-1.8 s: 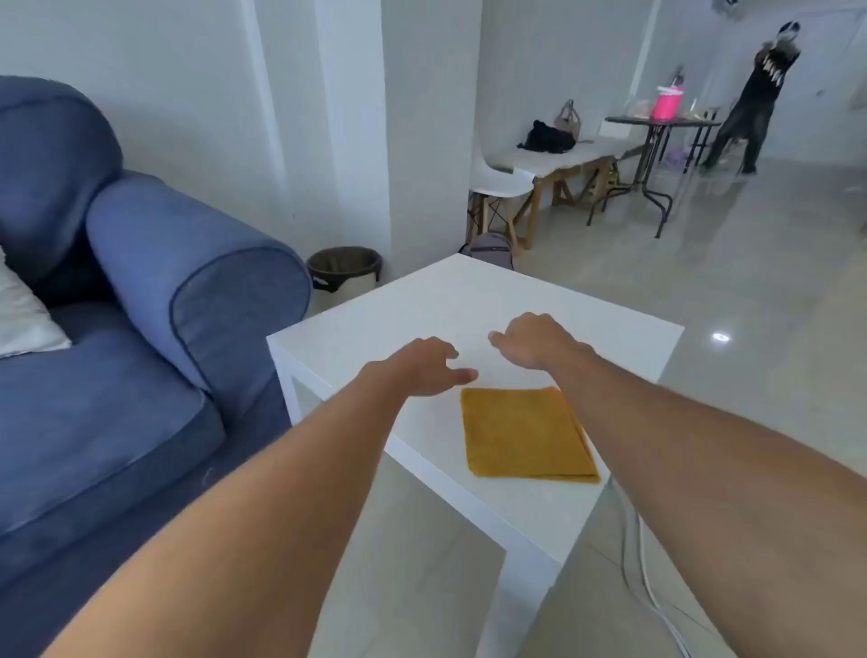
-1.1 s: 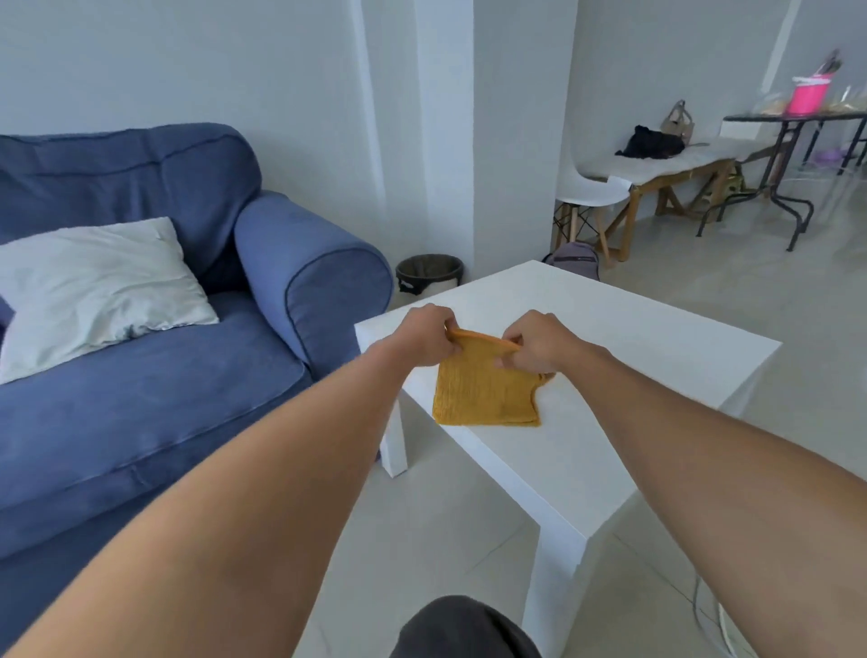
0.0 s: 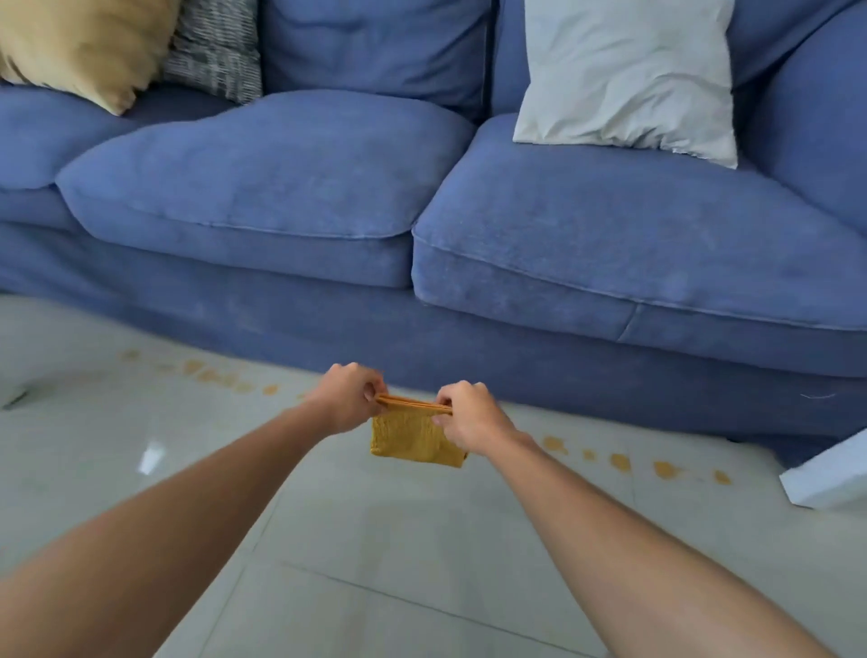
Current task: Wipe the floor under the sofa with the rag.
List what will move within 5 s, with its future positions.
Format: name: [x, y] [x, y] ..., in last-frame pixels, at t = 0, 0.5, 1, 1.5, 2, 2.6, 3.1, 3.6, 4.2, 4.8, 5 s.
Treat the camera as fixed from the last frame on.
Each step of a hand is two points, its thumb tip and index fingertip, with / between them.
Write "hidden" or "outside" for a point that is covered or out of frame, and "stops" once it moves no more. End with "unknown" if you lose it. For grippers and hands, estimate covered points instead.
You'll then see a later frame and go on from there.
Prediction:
yellow folded rag: [417, 431] [396, 401] [409, 422] [388, 416] [439, 459] [452, 423] [400, 456] [538, 477] [539, 429] [530, 428] [595, 437]
left hand: [384, 405]/[382, 402] [355, 406]/[370, 396] [427, 416]/[418, 390] [408, 416]/[401, 389] [462, 468]/[460, 434] [474, 424]/[466, 399] [422, 465]/[415, 433] [562, 493]/[561, 459] [561, 434]/[548, 408] [551, 429]/[535, 403] [618, 440]/[600, 414]
right hand: [436, 418]/[434, 420] [416, 423]/[419, 411] [468, 482]/[480, 460] [473, 485]/[484, 459] [506, 496]/[512, 469] [513, 494]/[516, 470] [552, 511]/[564, 486] [600, 516]/[609, 493] [618, 519]/[625, 497] [689, 542]/[706, 522] [695, 543]/[709, 522]

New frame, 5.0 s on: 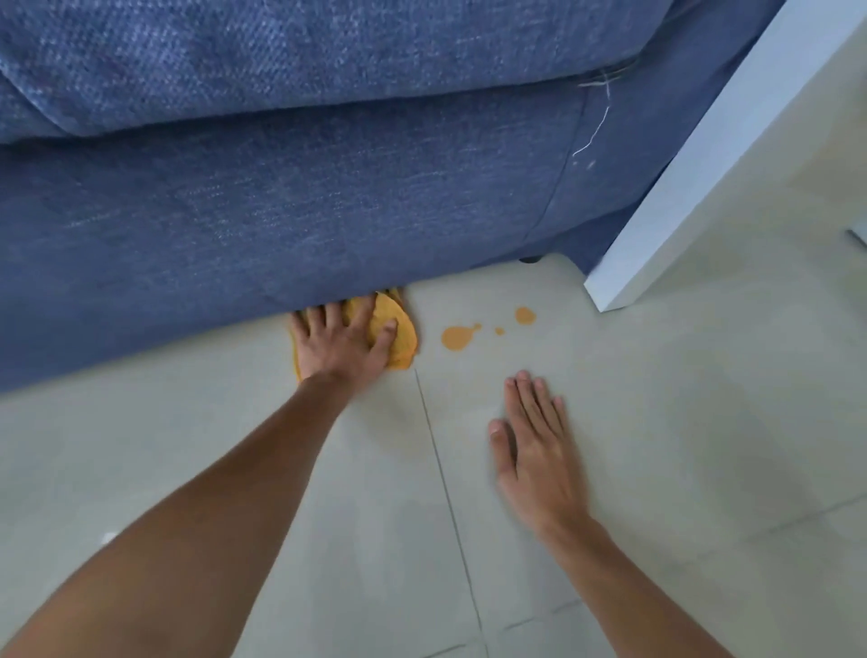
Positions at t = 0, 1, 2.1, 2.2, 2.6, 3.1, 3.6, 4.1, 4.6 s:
yellow folded rag: [356, 334] [483, 372] [506, 423] [469, 445] [227, 553] outside [290, 457] [92, 655] outside
left hand: [388, 325]/[364, 295] [523, 392]/[524, 342] [552, 443]/[540, 385] [518, 460]/[504, 398] [276, 547]/[256, 477] outside [332, 460]/[310, 406] [147, 643]/[122, 568] outside
right hand: [503, 421]/[517, 383] [595, 408]/[611, 375] [602, 423]/[611, 389] [562, 428]/[578, 393] [365, 490]/[394, 440] [295, 516]/[323, 458] [372, 460]/[393, 415] [280, 533]/[302, 476] [281, 533]/[304, 475]

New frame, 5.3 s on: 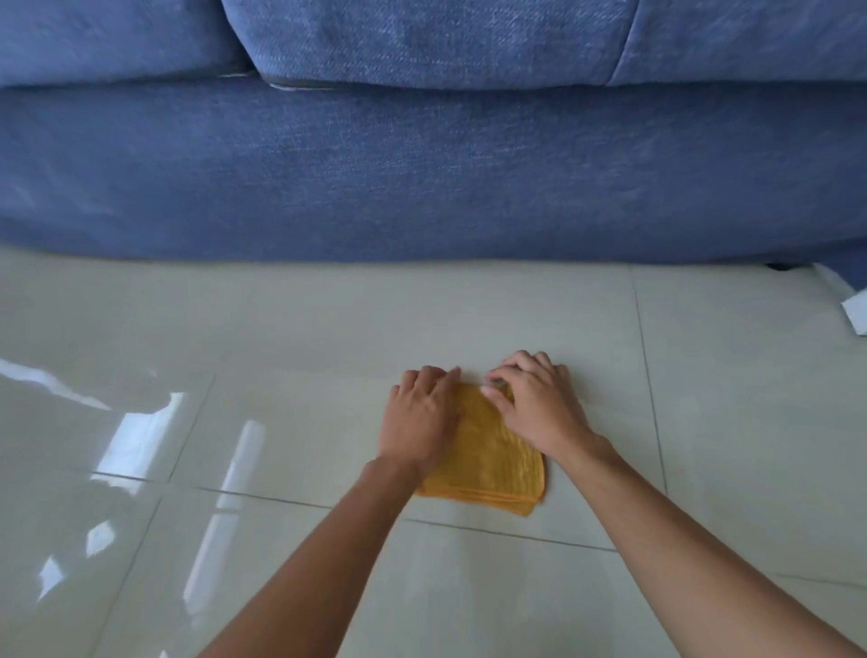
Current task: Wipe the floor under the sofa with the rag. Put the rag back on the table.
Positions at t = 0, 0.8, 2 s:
yellow folded rag: [481, 448] [778, 385] hidden
left hand: [455, 406]/[456, 369] [746, 315]/[730, 267] unknown
right hand: [483, 387]/[488, 379] outside unknown

